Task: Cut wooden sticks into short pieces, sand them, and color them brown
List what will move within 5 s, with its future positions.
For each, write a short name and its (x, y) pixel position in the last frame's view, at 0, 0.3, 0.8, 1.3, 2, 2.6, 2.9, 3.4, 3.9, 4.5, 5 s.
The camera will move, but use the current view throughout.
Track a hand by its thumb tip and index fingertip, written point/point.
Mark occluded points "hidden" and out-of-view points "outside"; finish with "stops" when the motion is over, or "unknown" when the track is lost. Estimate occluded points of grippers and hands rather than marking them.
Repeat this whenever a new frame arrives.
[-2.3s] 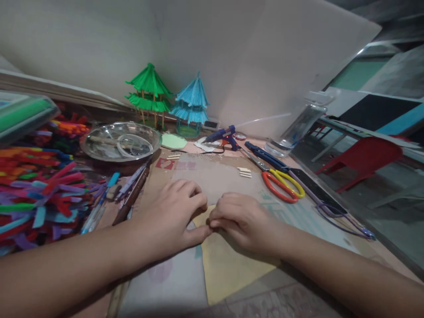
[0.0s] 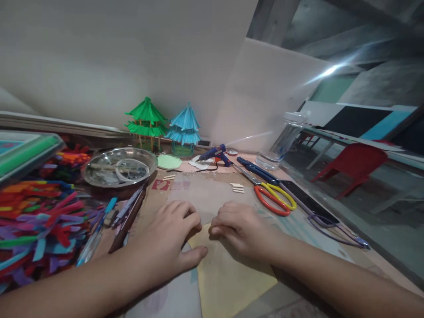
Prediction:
short wooden stick piece: hidden hidden hidden hidden hidden (212, 222) (211, 224) (212, 222) (215, 223) (211, 232) (218, 219)
left hand: (199, 247)/(195, 238) (198, 245)/(195, 238) (199, 247)/(194, 238) (200, 247)/(195, 238) (200, 247)/(194, 238) (206, 222)/(208, 229) (211, 229)/(206, 226) (203, 220)/(207, 225) (203, 224)/(206, 231) (194, 223)/(199, 233) (206, 225)/(204, 227)
right hand: (208, 230)/(209, 240) (206, 233)/(208, 241) (206, 235)/(207, 245) (207, 230)/(210, 240) (205, 234)/(207, 243) (215, 218)/(213, 219) (212, 219)/(213, 221) (214, 216)/(214, 217) (210, 220)/(209, 217) (204, 230)/(209, 236) (212, 217)/(215, 221)

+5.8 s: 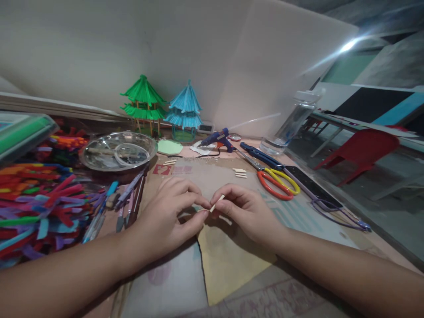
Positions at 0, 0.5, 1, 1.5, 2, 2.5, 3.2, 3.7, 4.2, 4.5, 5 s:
yellow sandpaper sheet: (230, 255) (230, 255) (230, 255) (230, 255) (230, 255) (230, 255) (230, 255) (230, 255) (230, 250) (231, 244) (231, 249)
left hand: (204, 208)/(208, 212) (202, 207)/(201, 214) (203, 208)/(203, 210) (203, 207)/(204, 216) (201, 206)/(202, 207) (204, 206)/(204, 213) (208, 209)/(206, 214) (203, 202)/(201, 216) (206, 237)/(209, 219) (206, 235)/(207, 218) (210, 234)/(205, 218)
right hand: (212, 202)/(213, 206) (209, 203)/(210, 209) (212, 202)/(212, 209) (209, 205)/(211, 210) (208, 202)/(210, 208) (212, 197)/(209, 207) (216, 191)/(211, 198) (210, 198)/(208, 202) (216, 186)/(216, 197) (219, 195)/(220, 203) (213, 213)/(215, 221)

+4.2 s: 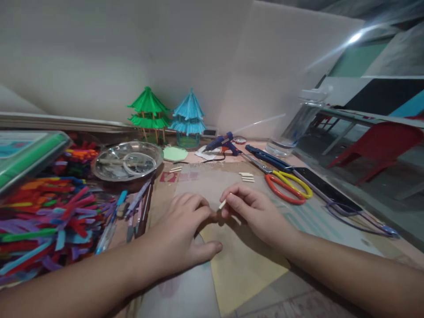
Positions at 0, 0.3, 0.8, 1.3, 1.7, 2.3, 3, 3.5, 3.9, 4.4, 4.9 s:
left hand: (216, 246)/(218, 227) (216, 244)/(216, 226) (220, 242)/(214, 225) (221, 252)/(215, 228) (222, 253)/(215, 230) (220, 254)/(215, 229) (218, 255)/(212, 232) (220, 253)/(215, 227) (219, 252)/(213, 228) (220, 252)/(215, 225) (214, 214)/(217, 217)
right hand: (224, 194)/(224, 204) (227, 202)/(228, 210) (222, 221)/(225, 229) (224, 223)/(225, 235) (219, 228)/(221, 241) (220, 227)/(222, 240) (218, 228)/(219, 240) (220, 227)/(222, 238) (220, 225)/(221, 236) (218, 227)/(221, 235) (225, 206)/(225, 206)

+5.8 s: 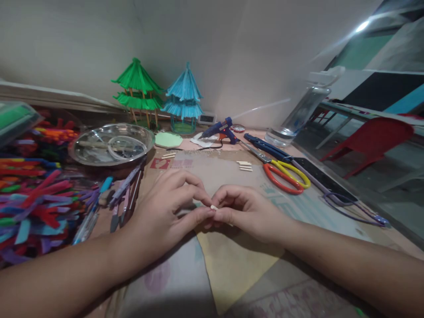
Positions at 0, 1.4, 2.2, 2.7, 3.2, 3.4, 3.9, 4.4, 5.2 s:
yellow sandpaper sheet: (237, 254) (237, 254) (235, 250) (235, 248) (236, 245) (235, 246) (229, 225) (233, 239) (243, 257)
short wooden stick piece: (214, 208) (218, 206) (228, 189) (222, 201) (217, 212) (215, 216) (221, 217) (230, 186) hidden
left hand: (212, 204)/(207, 209) (212, 204)/(212, 211) (208, 216)/(207, 211) (207, 225)/(204, 214) (206, 225)/(202, 214) (207, 227)/(202, 214) (214, 227)/(209, 199) (204, 211)/(207, 203) (209, 224)/(217, 224)
right hand: (210, 214)/(214, 212) (220, 193)/(215, 202) (220, 191)/(219, 198) (214, 208)/(213, 217) (214, 205)/(214, 214) (212, 209)/(214, 216) (217, 207)/(223, 216) (226, 182)/(228, 190) (217, 202)/(220, 211)

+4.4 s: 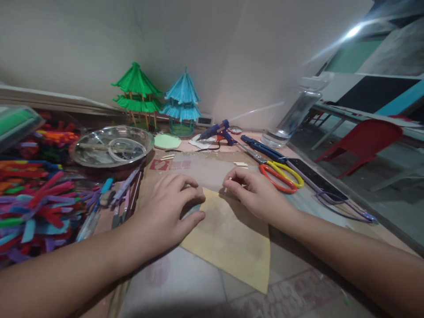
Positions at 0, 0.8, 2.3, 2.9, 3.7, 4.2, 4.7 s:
yellow sandpaper sheet: (230, 236) (239, 253) (239, 256) (236, 248) stops
short wooden stick piece: (227, 186) hidden hidden hidden hidden (216, 201) (211, 206)
left hand: (202, 211)/(205, 203) (207, 223)/(215, 223) (203, 222)/(212, 223) (197, 222)/(207, 221) (199, 223)/(205, 224) (208, 207)/(212, 212) (209, 210)/(207, 216)
right hand: (223, 182)/(225, 190) (215, 202)/(218, 210) (214, 205)/(216, 212) (211, 207)/(213, 214) (214, 194)/(217, 204) (214, 191)/(215, 204) (209, 200)/(213, 206)

